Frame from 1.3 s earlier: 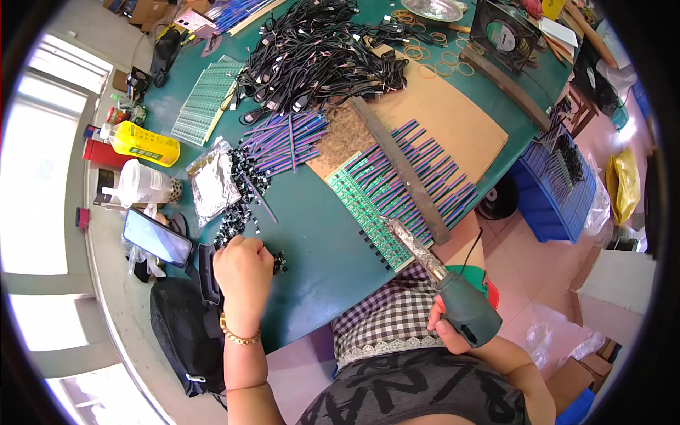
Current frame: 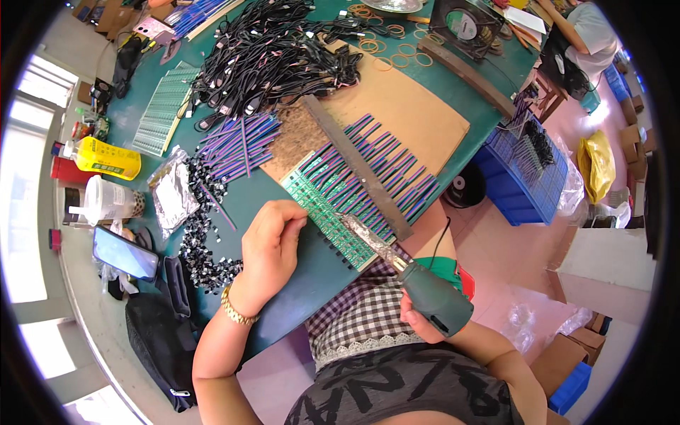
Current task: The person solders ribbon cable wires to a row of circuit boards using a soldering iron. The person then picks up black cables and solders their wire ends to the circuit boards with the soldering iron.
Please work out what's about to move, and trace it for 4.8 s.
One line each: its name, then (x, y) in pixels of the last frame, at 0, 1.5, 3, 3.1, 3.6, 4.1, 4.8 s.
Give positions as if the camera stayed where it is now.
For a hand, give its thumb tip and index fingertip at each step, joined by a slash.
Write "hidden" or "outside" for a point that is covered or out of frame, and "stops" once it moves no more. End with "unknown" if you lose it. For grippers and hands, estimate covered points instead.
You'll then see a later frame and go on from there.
dark green soldering gun: (425, 290) (414, 292) (406, 304) (407, 304) (403, 307) (418, 298) (427, 287)
left hand: (300, 216)/(301, 213) (309, 238)/(312, 227) stops
right hand: (406, 315)/(401, 289) (397, 315)/(395, 309) (389, 327)/(385, 310) (389, 331)/(385, 312) (391, 330)/(385, 315) (398, 316)/(397, 311) (406, 312)/(400, 289)

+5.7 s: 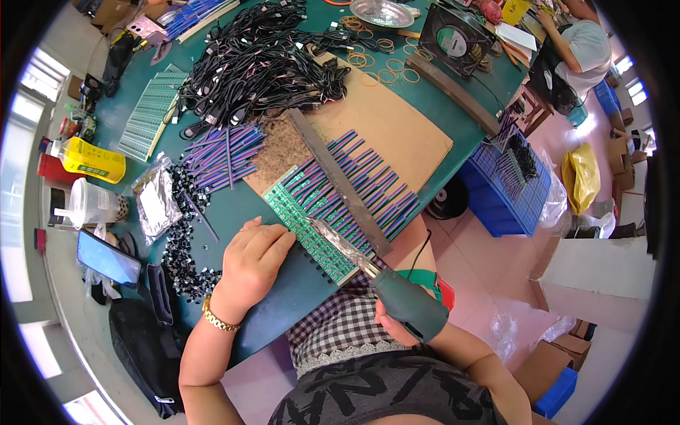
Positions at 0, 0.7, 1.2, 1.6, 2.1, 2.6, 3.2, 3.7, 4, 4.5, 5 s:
dark green soldering gun: (398, 295) (387, 298) (383, 301) (387, 305) (391, 300) (383, 303) (385, 309) (383, 311) (382, 310) (380, 310) (375, 309)
right hand: (381, 317)/(372, 297) (375, 317)/(372, 313) (374, 321)/(367, 310) (369, 326)/(369, 315) (375, 319)/(374, 316) (374, 324)/(366, 312) (373, 319)/(363, 313) (367, 333)/(363, 308) (371, 325)/(361, 311) (368, 330)/(361, 309) (364, 331)/(360, 306)

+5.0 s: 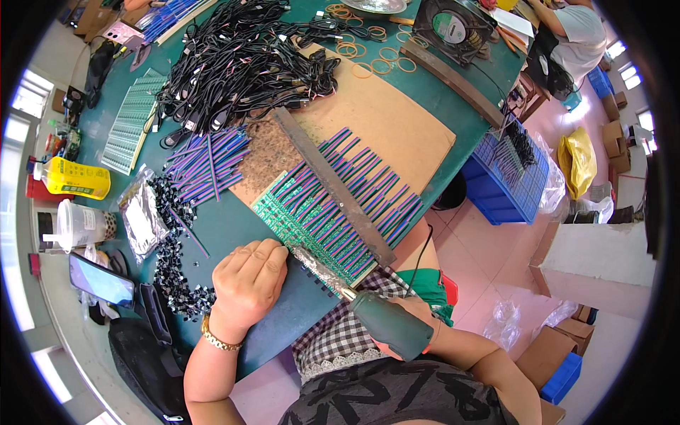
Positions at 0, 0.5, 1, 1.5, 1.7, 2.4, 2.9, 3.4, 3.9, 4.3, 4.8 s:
dark green soldering gun: (379, 316) (397, 312) (380, 314) (385, 314) (377, 315) (489, 233) (452, 20) (511, 174) (406, 307) (397, 305) (403, 309)
right hand: (369, 338)/(364, 313) (377, 340)/(372, 313) (369, 343)/(362, 320) (373, 337)/(367, 313) (368, 341)/(360, 314) (453, 267)/(449, 239) (428, 41)/(431, 25) (483, 226)/(473, 181) (390, 333)/(384, 321) stops

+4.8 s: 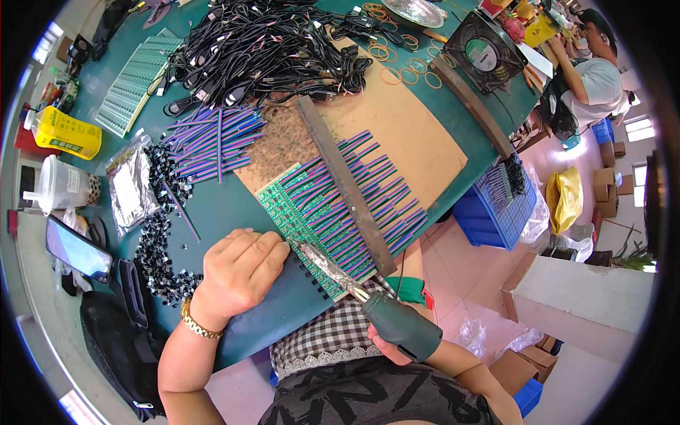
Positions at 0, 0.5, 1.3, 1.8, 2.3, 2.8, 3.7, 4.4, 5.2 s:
dark green soldering gun: (390, 317) (385, 314) (377, 318) (395, 310) (397, 310) (409, 301) (391, 298) (397, 300) (380, 308)
left hand: (278, 255)/(282, 245) (278, 254)/(282, 245) (277, 254)/(282, 245) (278, 254)/(284, 244) (279, 251)/(283, 245) (186, 252)/(184, 238) (277, 238)/(275, 235) (275, 245)/(279, 234) (268, 246)/(278, 238)
right hand: (370, 337)/(364, 326) (371, 331)/(364, 324) (359, 337)/(355, 318) (375, 323)/(370, 322) (376, 326)/(374, 324) (385, 326)/(385, 321) (369, 312)/(368, 311) (375, 314)/(374, 313) (361, 336)/(359, 314)

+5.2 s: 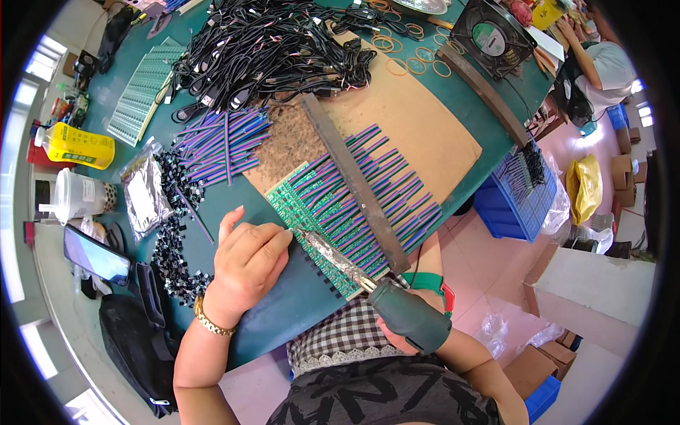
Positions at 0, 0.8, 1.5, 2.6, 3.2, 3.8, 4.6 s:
dark green soldering gun: (396, 306) (392, 302) (397, 312) (394, 309) (402, 312) (413, 311) (412, 293)
right hand: (377, 334)/(375, 313) (372, 329)/(373, 307) (375, 332)/(373, 311) (377, 330)/(373, 312) (382, 326)/(377, 319) (390, 322)/(388, 321) (389, 326)/(386, 304)

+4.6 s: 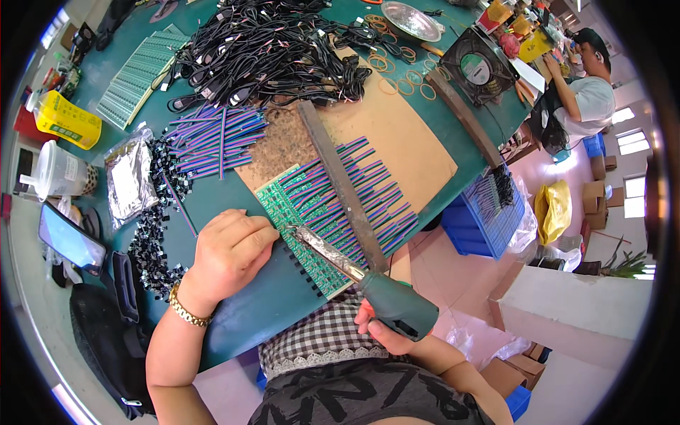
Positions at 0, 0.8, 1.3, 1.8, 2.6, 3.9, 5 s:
dark green soldering gun: (388, 296) (383, 301) (416, 288) (544, 133) (427, 285) (475, 210) (466, 148)
right hand: (366, 327)/(363, 307) (362, 325)/(361, 317) (385, 315)/(384, 299) (495, 133)/(500, 105) (403, 318)/(395, 287) (442, 243)/(438, 210) (450, 167)/(442, 145)

